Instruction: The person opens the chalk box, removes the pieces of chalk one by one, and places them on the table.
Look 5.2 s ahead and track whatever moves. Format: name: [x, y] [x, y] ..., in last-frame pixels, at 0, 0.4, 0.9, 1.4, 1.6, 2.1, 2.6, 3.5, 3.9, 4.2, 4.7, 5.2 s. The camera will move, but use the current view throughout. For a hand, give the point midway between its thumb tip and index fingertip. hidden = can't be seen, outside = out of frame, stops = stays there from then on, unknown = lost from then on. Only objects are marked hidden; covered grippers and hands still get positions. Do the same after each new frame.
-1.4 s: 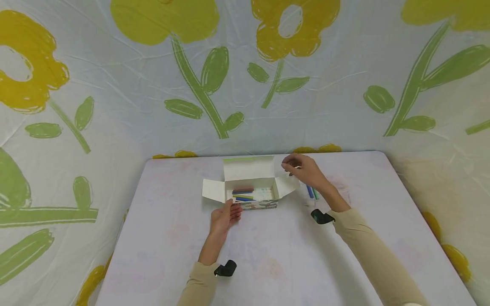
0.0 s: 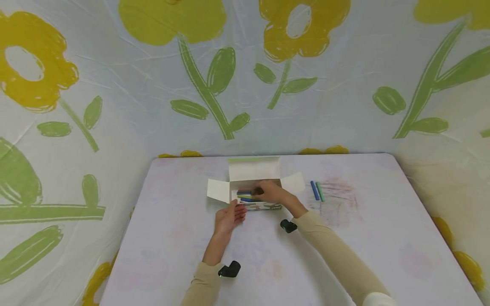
yellow chalk stick: [246, 196] [246, 196] [243, 201] [248, 197] [251, 193] [266, 180] [287, 167] [324, 169] [327, 180] [327, 188] stops
right hand: [261, 195] [259, 199] [253, 200] [258, 197] [263, 196] [277, 185] [296, 173] [331, 174] [335, 184] [336, 191] [337, 183] [326, 171]

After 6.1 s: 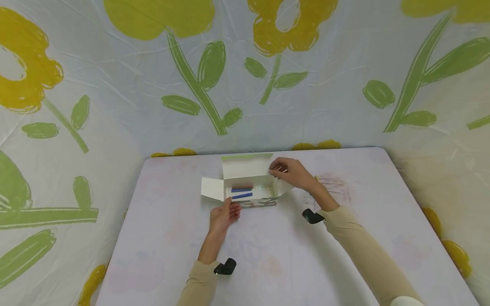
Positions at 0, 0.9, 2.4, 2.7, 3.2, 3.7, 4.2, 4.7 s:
blue chalk stick: [242, 196] [242, 196] hidden [238, 191] [253, 183] [267, 173] [285, 164] [308, 163]
right hand: [278, 172] [254, 190] [249, 197] [250, 194] [261, 185] [275, 175] [293, 166] [316, 164]

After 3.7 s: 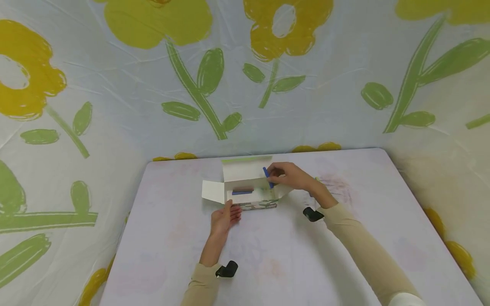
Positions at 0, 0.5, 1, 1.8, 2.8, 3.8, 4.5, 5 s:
blue chalk stick: [268, 177] [285, 168] [308, 165] [326, 180] [327, 187] stops
right hand: [276, 178] [294, 169] [317, 166] [334, 181] [335, 174] [304, 163] [270, 179] [257, 194]

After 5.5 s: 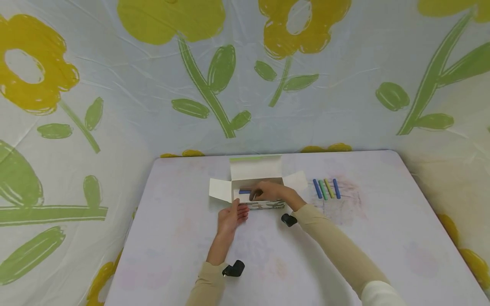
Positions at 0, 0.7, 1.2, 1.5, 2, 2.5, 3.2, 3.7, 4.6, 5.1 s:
green chalk stick: hidden hidden [253, 195] [260, 188] [275, 179] [295, 169] [327, 168] [340, 177] [343, 189] [343, 188]
right hand: [260, 200] [261, 201] [264, 197] [270, 192] [283, 182] [303, 171] [336, 170] [348, 178] [354, 187] [351, 178]

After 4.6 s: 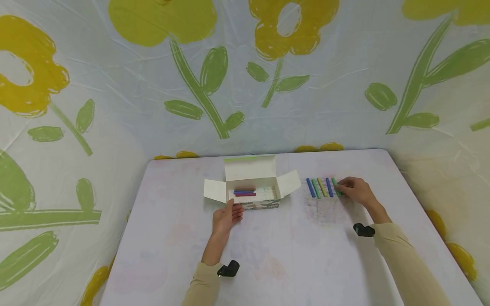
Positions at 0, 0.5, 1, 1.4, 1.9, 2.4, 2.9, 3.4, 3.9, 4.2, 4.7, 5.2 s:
right hand: [346, 186] [344, 177] [334, 167] [321, 163] [297, 165] [275, 175] [263, 186] [258, 194] [254, 198] [251, 198] [250, 199] [255, 194]

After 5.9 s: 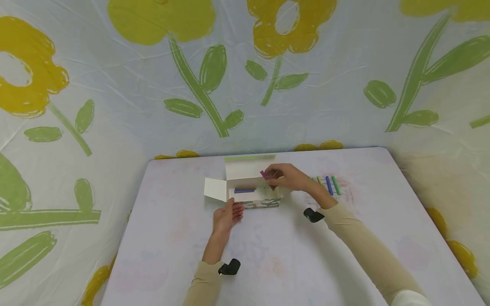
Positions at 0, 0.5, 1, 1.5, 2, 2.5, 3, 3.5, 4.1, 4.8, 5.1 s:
magenta chalk stick: [266, 178] [286, 170] [308, 168] [322, 183] [322, 202] [321, 207] stops
right hand: [274, 180] [294, 171] [316, 168] [332, 183] [331, 202] [329, 205] [328, 186] [317, 168] [289, 167] [260, 186] [255, 198]

